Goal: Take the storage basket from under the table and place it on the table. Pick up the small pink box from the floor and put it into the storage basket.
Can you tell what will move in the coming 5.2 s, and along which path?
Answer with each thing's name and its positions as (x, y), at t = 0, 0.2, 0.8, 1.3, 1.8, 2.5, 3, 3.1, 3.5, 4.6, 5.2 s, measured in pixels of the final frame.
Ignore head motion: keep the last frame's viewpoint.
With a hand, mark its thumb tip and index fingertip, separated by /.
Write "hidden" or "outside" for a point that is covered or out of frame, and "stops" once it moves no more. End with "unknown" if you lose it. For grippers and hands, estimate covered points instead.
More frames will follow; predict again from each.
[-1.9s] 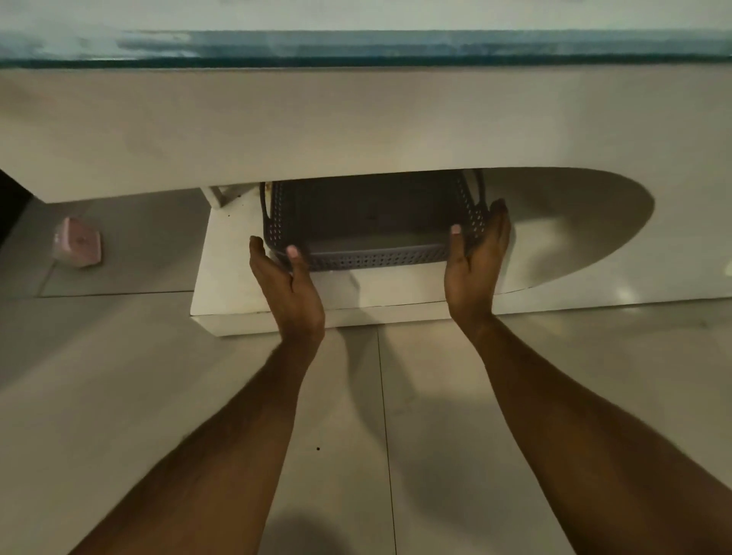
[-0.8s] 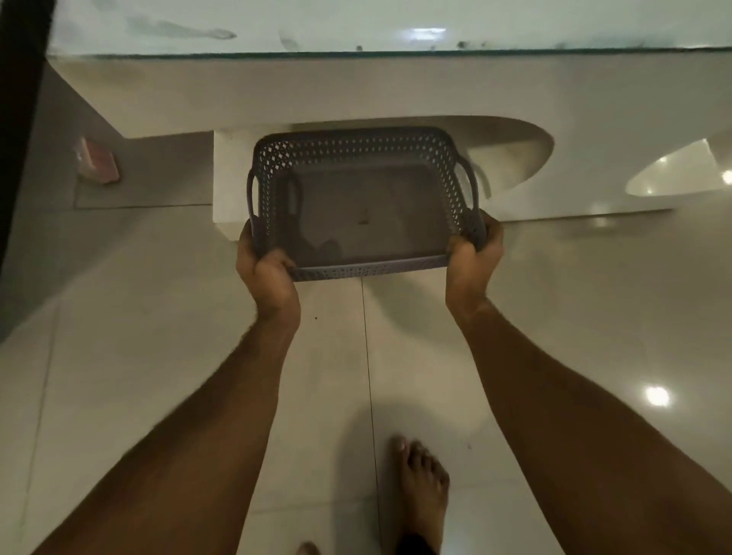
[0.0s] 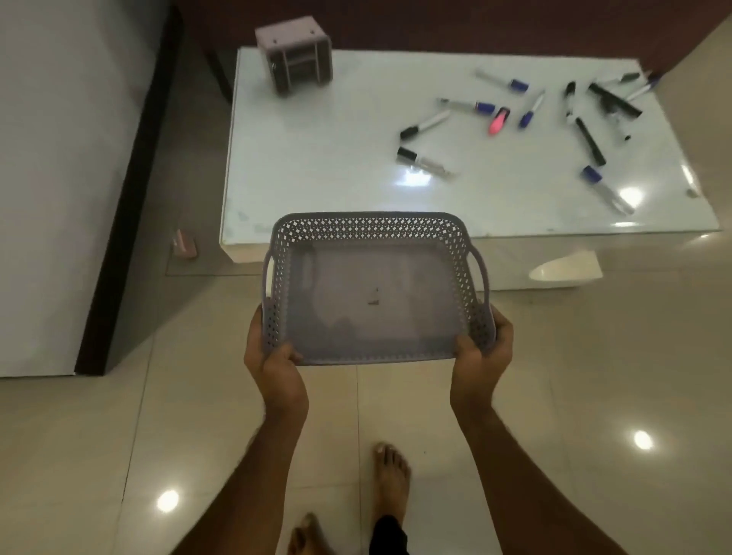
gray perforated storage basket: (375, 289) (368, 239) (343, 168) (343, 145) (347, 146) (361, 156) stops
small pink box: (184, 244) (184, 244) (184, 244) (184, 244) (184, 244) (184, 244) (184, 244) (184, 244) (183, 241) (105, 87) (243, 47)
left hand: (296, 353)/(278, 300) (290, 300)/(271, 245) (279, 206)/(266, 182) (281, 179)/(271, 163) (281, 177)/(273, 155) (128, 130)/(108, 112) (84, 190)/(66, 186) (94, 199)/(79, 196) (165, 234)/(160, 239) (97, 89)/(99, 85) (243, 58)/(239, 56)
right hand: (456, 338)/(479, 310) (450, 284)/(470, 257) (417, 195)/(438, 175) (424, 155)/(431, 145) (419, 158)/(428, 151) (217, 98)/(247, 73) (128, 164)/(140, 143) (145, 181)/(156, 164) (184, 243)/(194, 237) (98, 106)/(122, 84) (235, 79)/(268, 50)

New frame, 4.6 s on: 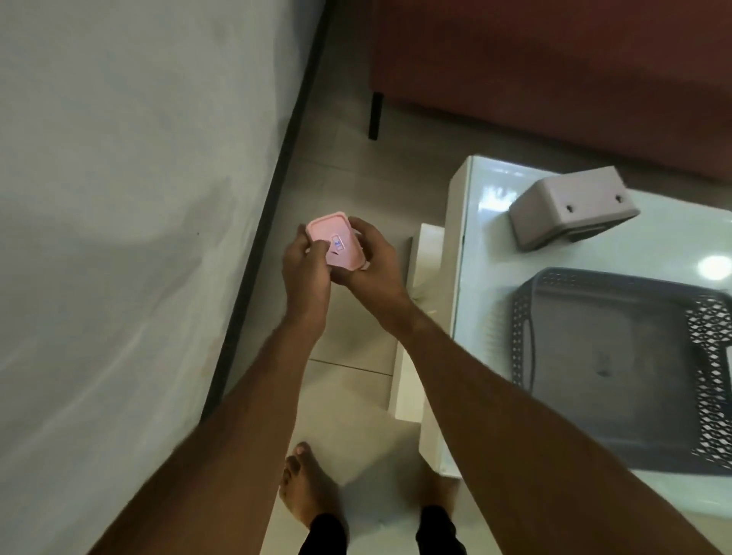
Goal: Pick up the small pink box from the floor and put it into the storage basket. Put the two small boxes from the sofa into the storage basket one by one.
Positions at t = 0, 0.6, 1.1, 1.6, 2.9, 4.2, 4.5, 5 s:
small pink box: (337, 243) (578, 306) (557, 317) (551, 318) (554, 305) stops
left hand: (323, 237)/(322, 226) (585, 298)/(565, 278) (567, 327)/(550, 309) (577, 335)/(546, 297) outside outside outside outside
right hand: (322, 265)/(347, 223) (573, 338)/(609, 276) (558, 333)/(579, 300) (551, 337)/(571, 298) outside outside outside outside

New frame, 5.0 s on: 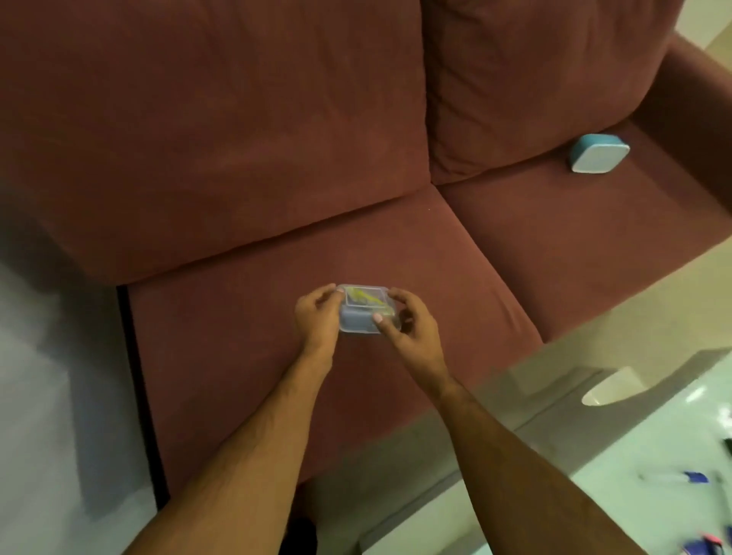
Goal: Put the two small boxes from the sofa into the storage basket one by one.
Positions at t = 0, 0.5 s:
clear square box with gray-blue lid: (366, 309) (497, 545)
left hand: (341, 293)/(336, 288) (428, 488)/(444, 503)
right hand: (374, 316)/(390, 295) (491, 509)/(502, 478)

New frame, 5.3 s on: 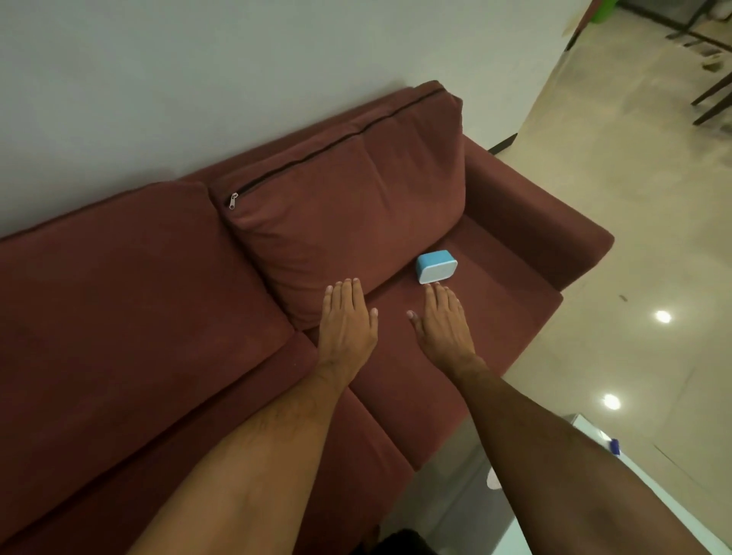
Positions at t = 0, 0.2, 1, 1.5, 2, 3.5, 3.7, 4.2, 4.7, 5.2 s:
blue box with white lid: (436, 267) (436, 267) (434, 262) (429, 274) (428, 279) (294, 405) (284, 445) outside outside outside
left hand: (371, 310)/(351, 284) (381, 299)/(362, 275) (431, 250)/(415, 238) (430, 276)/(418, 259) (424, 274)/(414, 253) (255, 411)/(261, 409) (238, 454)/(245, 450) outside outside outside
right hand: (411, 312)/(432, 287) (416, 296)/(435, 273) (452, 264)/(452, 239) (447, 269)/(439, 248) (444, 274)/(437, 252) (299, 401)/(305, 392) (284, 448)/(293, 435) outside outside outside

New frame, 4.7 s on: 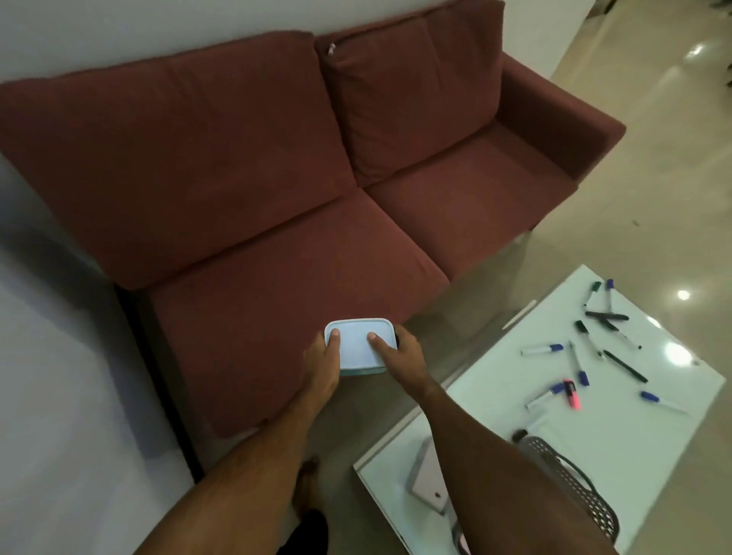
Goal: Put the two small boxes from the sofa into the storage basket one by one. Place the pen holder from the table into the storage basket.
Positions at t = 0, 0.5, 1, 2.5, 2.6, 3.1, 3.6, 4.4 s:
blue box with white lid: (360, 347) (474, 455) (534, 527) outside outside outside outside outside
dusty pink pen holder: (430, 477) (430, 477) (430, 477) (430, 477) (430, 477) (430, 477) (430, 477) (480, 464)
left hand: (332, 329)/(333, 333) (452, 449)/(449, 450) (509, 521)/(500, 519) outside outside outside (439, 509)/(410, 511) (456, 484)/(458, 473)
right hand: (370, 334)/(378, 327) (493, 449)/(494, 436) (552, 528)/(555, 515) outside outside outside (464, 464)/(461, 436) (499, 452)/(488, 433)

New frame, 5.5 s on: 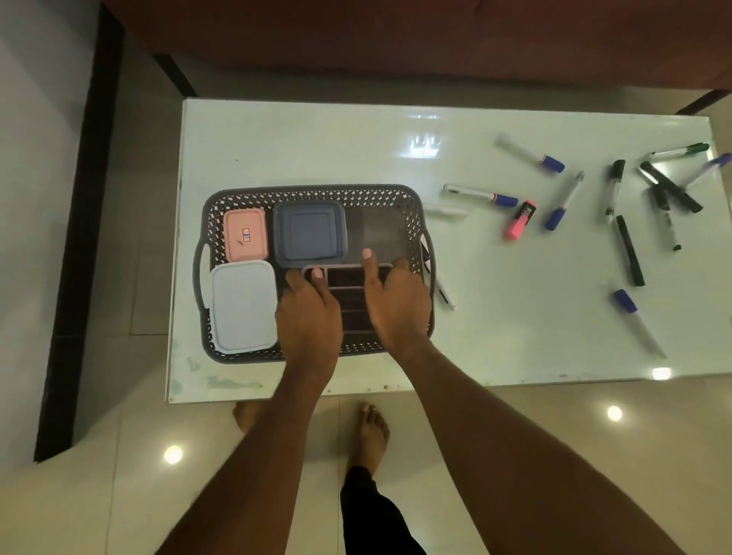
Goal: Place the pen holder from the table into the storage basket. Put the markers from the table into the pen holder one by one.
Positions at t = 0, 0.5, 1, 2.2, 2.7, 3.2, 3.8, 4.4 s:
white marker with black cap: (441, 289) (441, 289) (441, 289) hidden (471, 197) (480, 186) (506, 142) (293, 234)
white marker with black cap: (445, 211) (445, 211) (445, 211) (422, 203) (511, 148) (586, 181) (588, 146) (440, 227)
white marker with blue cap: (482, 195) (482, 195) (482, 195) (482, 195) (482, 195) (481, 202) (514, 140) (305, 221)
white marker with blue cap: (564, 201) (564, 201) (564, 201) (564, 201) (564, 201) (571, 175) (583, 134) (425, 221)
left hand: (312, 273)/(302, 280) (300, 274)/(295, 279) (307, 272)/(293, 272) (465, 264)/(439, 240) (479, 214)/(462, 190) (488, 211)/(494, 193) (510, 155)/(498, 139) (322, 226)/(307, 213)
right hand: (370, 249)/(384, 273) (360, 251)/(377, 265) (357, 249)/(375, 265) (439, 221)/(429, 210) (502, 162)/(506, 151) (566, 195)/(579, 197) (563, 164)/(565, 156) (414, 229)/(413, 216)

